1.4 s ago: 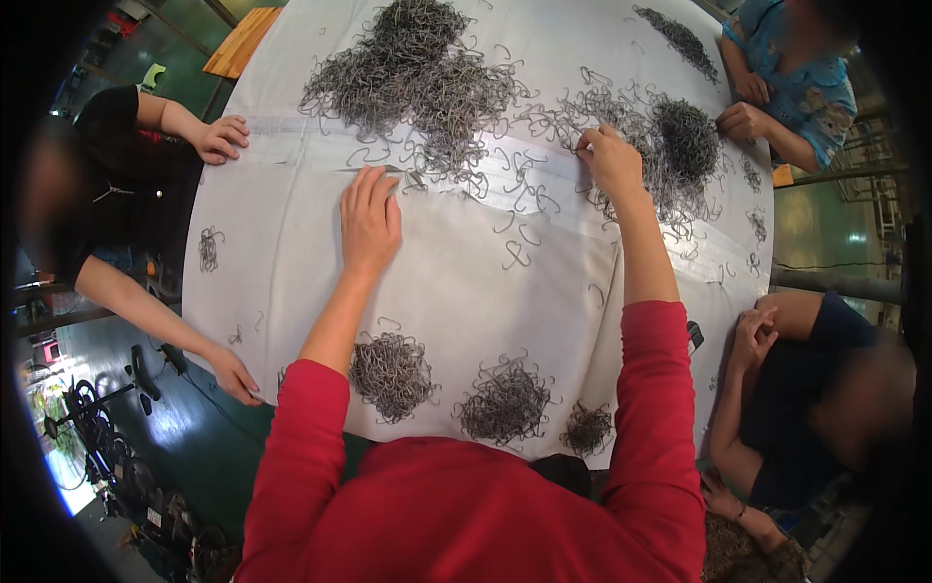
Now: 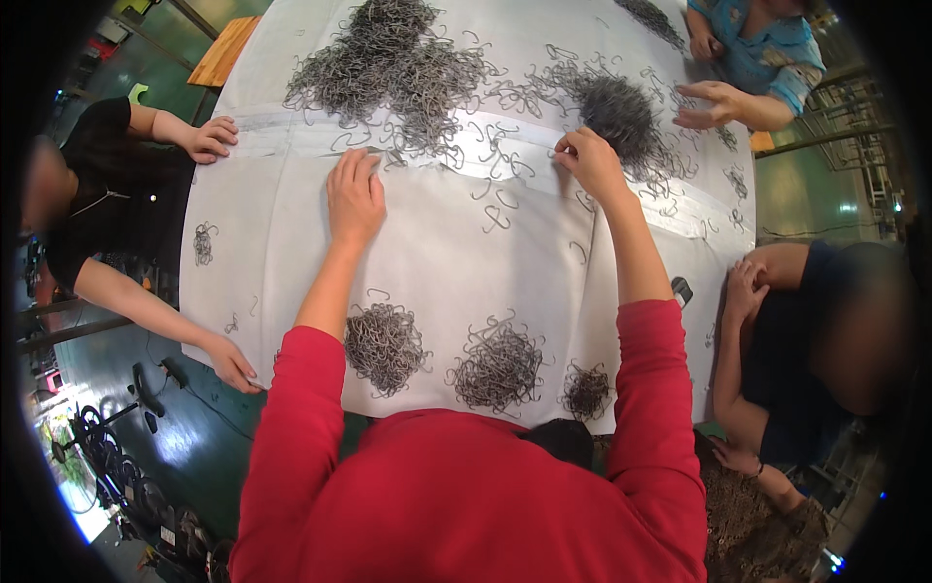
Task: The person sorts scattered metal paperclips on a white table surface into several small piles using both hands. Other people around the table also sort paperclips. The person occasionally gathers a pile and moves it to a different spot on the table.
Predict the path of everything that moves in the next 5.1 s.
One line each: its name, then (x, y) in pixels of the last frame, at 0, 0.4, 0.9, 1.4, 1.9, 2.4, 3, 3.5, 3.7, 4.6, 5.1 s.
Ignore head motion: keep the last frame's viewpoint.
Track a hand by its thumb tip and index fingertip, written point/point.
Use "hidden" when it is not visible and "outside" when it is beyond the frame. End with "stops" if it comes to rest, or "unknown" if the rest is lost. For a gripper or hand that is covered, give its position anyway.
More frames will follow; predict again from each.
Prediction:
small metal hook clip: hidden hidden hidden hidden hidden hidden (512, 96) (534, 244) (530, 342) hidden hidden
right hand: (558, 159)/(563, 155) (575, 140)/(569, 139) (525, 109)/(535, 112) (550, 111)/(546, 117) (568, 136)/(565, 132) (574, 107)/(560, 109) (518, 90)/(519, 85) (537, 239)/(538, 238) (531, 342)/(532, 339) (519, 312)/(522, 313) (604, 153)/(594, 157)

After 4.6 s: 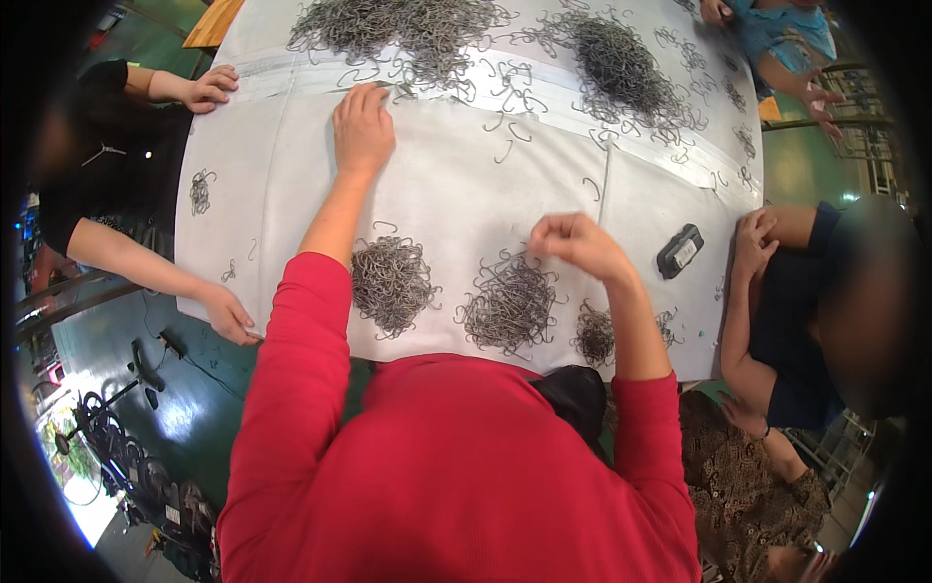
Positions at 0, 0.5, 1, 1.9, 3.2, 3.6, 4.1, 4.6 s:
small metal hook clip: hidden hidden hidden (619, 111) (622, 343) hidden hidden hidden
right hand: (533, 246)/(535, 248) (618, 96)/(607, 101) (676, 109)/(686, 102) (622, 112)/(621, 102) (623, 348)/(626, 349) (632, 306)/(632, 306) (545, 146)/(546, 130) (562, 123)/(562, 110)

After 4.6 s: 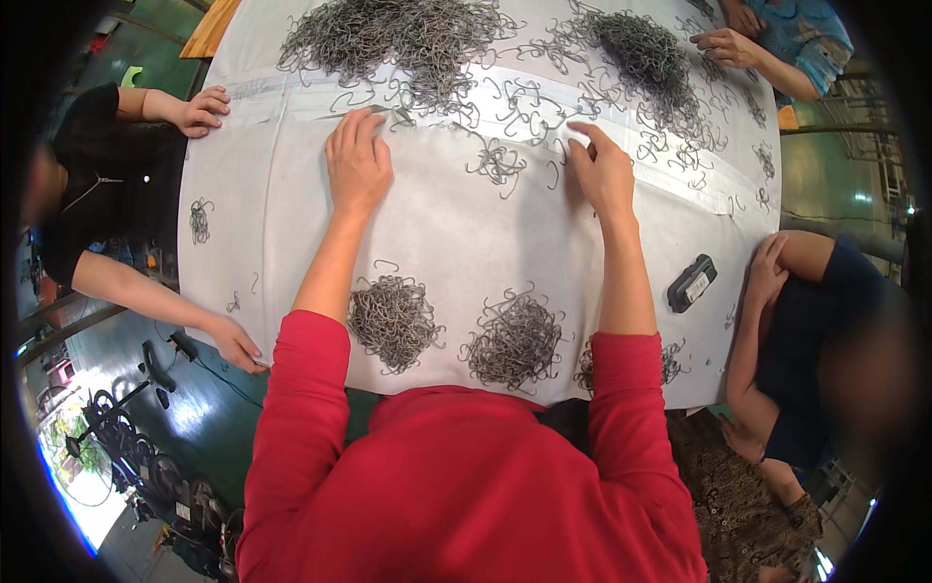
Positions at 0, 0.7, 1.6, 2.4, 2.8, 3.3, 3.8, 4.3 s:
right hand: (573, 147)/(572, 131) (610, 130)/(608, 115) (601, 99)/(600, 92) (563, 169)/(566, 165) (532, 164)/(535, 132) (557, 117)/(568, 94) (521, 79)/(531, 56) (552, 59)/(564, 36)

